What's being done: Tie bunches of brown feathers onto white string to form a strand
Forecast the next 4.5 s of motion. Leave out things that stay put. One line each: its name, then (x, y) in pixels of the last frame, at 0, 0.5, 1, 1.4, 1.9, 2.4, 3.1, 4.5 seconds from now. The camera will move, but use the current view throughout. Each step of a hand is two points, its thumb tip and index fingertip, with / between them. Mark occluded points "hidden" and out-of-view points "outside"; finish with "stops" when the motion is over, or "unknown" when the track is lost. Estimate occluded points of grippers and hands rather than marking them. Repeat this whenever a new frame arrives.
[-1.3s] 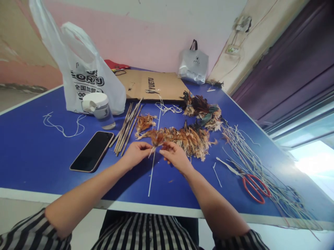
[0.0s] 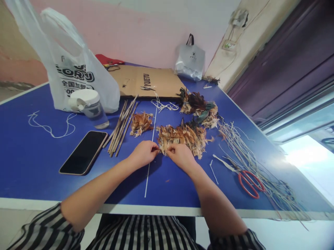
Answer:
small bunch of brown feathers: hidden hidden (164, 140) (165, 143) (161, 140) (165, 140) (155, 144) (163, 140)
left hand: (158, 151)/(159, 152) (159, 154)/(162, 153) (159, 153)/(163, 151) (160, 147)/(162, 146) (161, 151)/(161, 147) (161, 149)/(162, 145) (154, 138)/(152, 142) (163, 150)/(163, 151)
right hand: (168, 151)/(168, 153) (167, 152)/(168, 153) (171, 150)/(170, 153) (172, 148)/(171, 148) (163, 146)/(166, 146) (167, 143)/(169, 145) (163, 155)/(164, 153) (162, 145)/(164, 147)

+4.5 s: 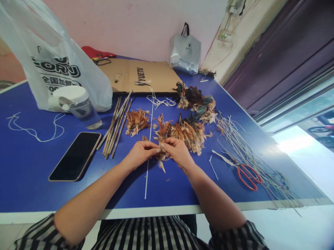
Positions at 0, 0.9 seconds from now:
left hand: (162, 150)/(162, 151) (159, 146)/(158, 145)

